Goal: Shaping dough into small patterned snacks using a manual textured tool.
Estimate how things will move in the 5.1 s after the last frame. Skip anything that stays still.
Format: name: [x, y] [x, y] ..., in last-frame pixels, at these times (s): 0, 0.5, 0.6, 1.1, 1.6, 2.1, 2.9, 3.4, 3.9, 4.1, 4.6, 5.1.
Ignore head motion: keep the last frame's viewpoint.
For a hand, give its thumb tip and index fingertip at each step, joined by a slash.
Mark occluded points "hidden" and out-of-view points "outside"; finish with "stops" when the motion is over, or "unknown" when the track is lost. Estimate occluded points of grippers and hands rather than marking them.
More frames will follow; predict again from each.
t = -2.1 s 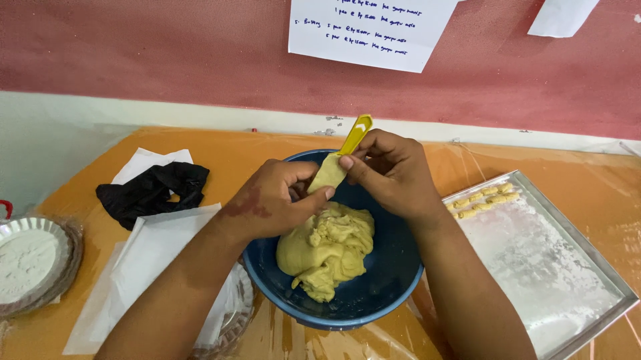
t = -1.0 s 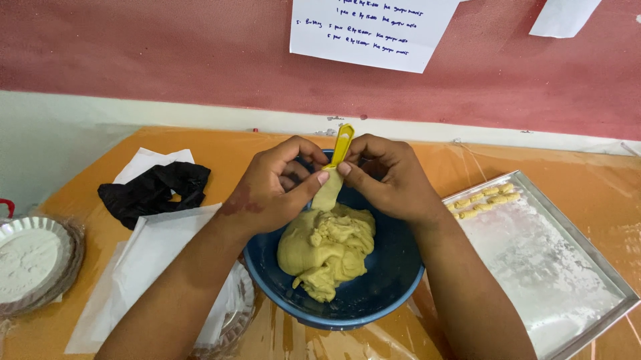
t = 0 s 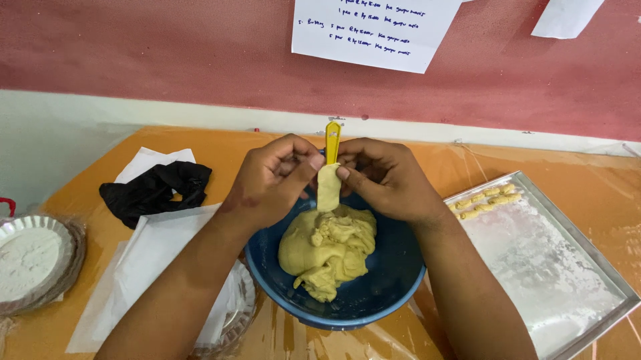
yellow ridged plastic paddle: [330, 165] [332, 163] [333, 163] [331, 168] [332, 170] [330, 170] [332, 173] [329, 177] [308, 157] [311, 144] [329, 162] [334, 166]
small piece of dough: [329, 187] [330, 185] [331, 185] [331, 190] [330, 192] [330, 192] [332, 196] [336, 199] [320, 177] [335, 153] [333, 137] [339, 146]
left hand: [317, 163]/[322, 164] [318, 167]/[325, 178] [320, 169]/[327, 179] [318, 173]/[324, 174] [320, 176]/[325, 174] [320, 175]/[323, 173] [326, 179]/[327, 178] [321, 166]/[318, 169] [291, 134]/[293, 139] [289, 135]/[288, 134] [332, 178]/[326, 177] [335, 186]/[330, 189]
right hand: [341, 170]/[327, 154] [341, 167]/[329, 154] [346, 164]/[331, 154] [344, 161]/[328, 165] [337, 173]/[329, 168] [337, 175]/[329, 169] [338, 174]/[330, 170] [337, 172]/[324, 165] [326, 216]/[317, 152] [330, 200]/[329, 136] [346, 161]/[352, 125] [331, 181]/[333, 143]

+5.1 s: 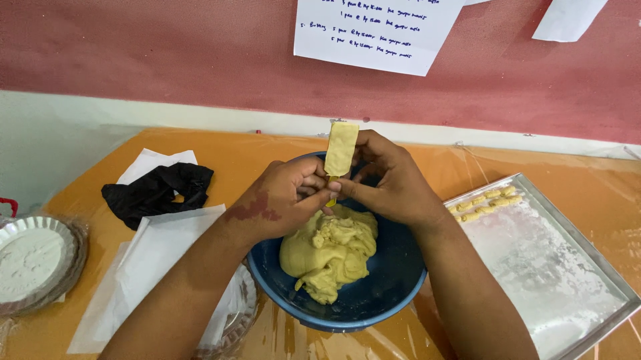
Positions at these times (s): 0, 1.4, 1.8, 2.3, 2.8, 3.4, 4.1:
small piece of dough: [342, 148] [347, 150] [353, 149] [352, 145] [355, 145] [353, 139] [362, 134]
left hand: [337, 188]/[332, 191] [338, 200]/[337, 196] stops
right hand: [333, 182]/[336, 145] [335, 177]/[347, 122] [351, 155]/[363, 113] [349, 156]/[364, 117] [374, 136]/[371, 129] [361, 141]/[365, 132] [364, 138]/[363, 124]

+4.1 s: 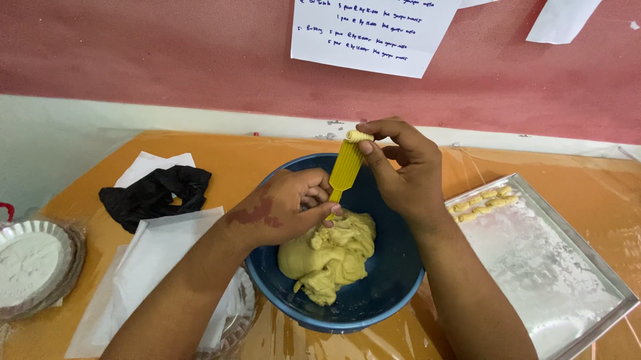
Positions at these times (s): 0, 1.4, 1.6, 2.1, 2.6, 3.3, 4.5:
yellow ridged plastic paddle: [344, 177] [332, 166] [334, 168] [336, 169] [336, 171] [337, 167] [311, 156]
small piece of dough: [360, 136] [521, 182] [486, 226] [444, 239] [442, 240] stops
left hand: [335, 204]/[334, 204] [333, 199]/[334, 192] [331, 198]/[333, 190] [338, 202]/[335, 193] [338, 202]/[336, 192] [338, 201]/[335, 180] [297, 178]/[310, 151]
right hand: [362, 140]/[360, 126] [515, 189]/[512, 177] [478, 228]/[475, 215] [439, 244]/[445, 238] [440, 243]/[450, 244] [457, 232]/[455, 224] [321, 161]/[324, 137]

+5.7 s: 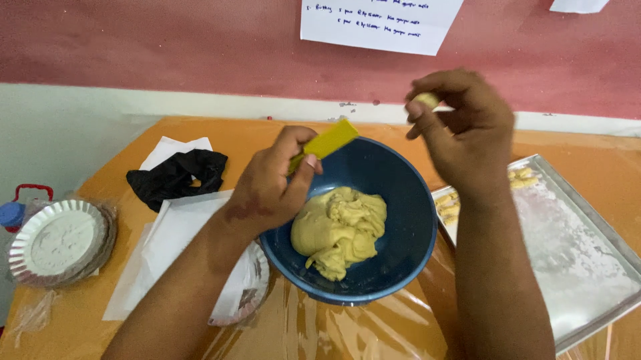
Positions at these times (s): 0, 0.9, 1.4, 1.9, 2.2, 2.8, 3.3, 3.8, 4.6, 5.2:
yellow ridged plastic paddle: [320, 148] [327, 154] [328, 155] [325, 154] [324, 157] [320, 160] [319, 166] [319, 169] stops
small piece of dough: [426, 101] [368, 137] [374, 148] [372, 154] [350, 147] [338, 157] [339, 164] [336, 165] [340, 170] [341, 172]
left hand: [308, 157]/[316, 142] [325, 162]/[337, 156] [326, 161]/[337, 161] [322, 158]/[335, 160] [325, 162]/[339, 155] [325, 154]/[332, 169] [337, 166]/[339, 177] [340, 167]/[337, 181] [332, 169]/[339, 183] [329, 165]/[342, 184]
right hand: [411, 101]/[419, 85] [360, 143]/[360, 128] [386, 126]/[362, 138] [365, 152]/[366, 145] [342, 152]/[350, 133] [331, 172]/[345, 135] [348, 150]/[344, 152] [343, 157]/[337, 150] [344, 151]/[338, 160] [345, 156]/[342, 164]

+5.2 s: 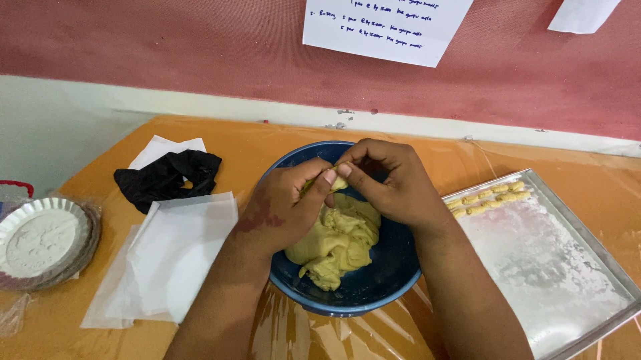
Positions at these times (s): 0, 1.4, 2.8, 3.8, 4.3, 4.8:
small piece of dough: [338, 181] [331, 163] stops
right hand: [342, 164]/[339, 173] [343, 159]/[332, 169] [346, 167]/[343, 159] [339, 168]/[334, 167] [351, 162]/[338, 150] [335, 172]/[329, 150]

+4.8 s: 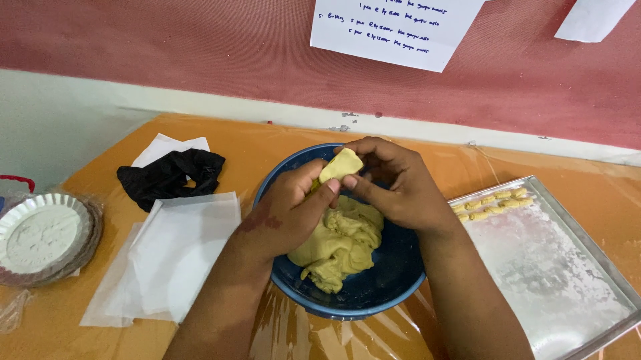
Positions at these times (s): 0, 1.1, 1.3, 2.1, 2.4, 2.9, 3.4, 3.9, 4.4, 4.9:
yellow ridged plastic paddle: [324, 179] [325, 176] [326, 176] [336, 177] [336, 179] [333, 188] [337, 189] [333, 173] [328, 177] [324, 177]
small piece of dough: [342, 166] [347, 164] [348, 165] [355, 173] [354, 175] [353, 176] [359, 178] [351, 162] [347, 162] [343, 167]
left hand: [335, 180]/[333, 200] [336, 185]/[334, 200] [335, 187]/[337, 199] [333, 179]/[341, 207] [331, 182]/[348, 203] [340, 181]/[344, 208] [338, 195]/[354, 200] [327, 179]/[348, 195] [333, 189]/[353, 177] [338, 181]/[336, 197]
right hand: [341, 174]/[335, 152] [338, 175]/[340, 153] [343, 175]/[341, 140] [352, 166]/[348, 158] [352, 165]/[349, 161] [350, 164]/[343, 167] [347, 168]/[350, 170] [335, 179]/[333, 146] [348, 171]/[342, 140] [355, 169]/[347, 152]

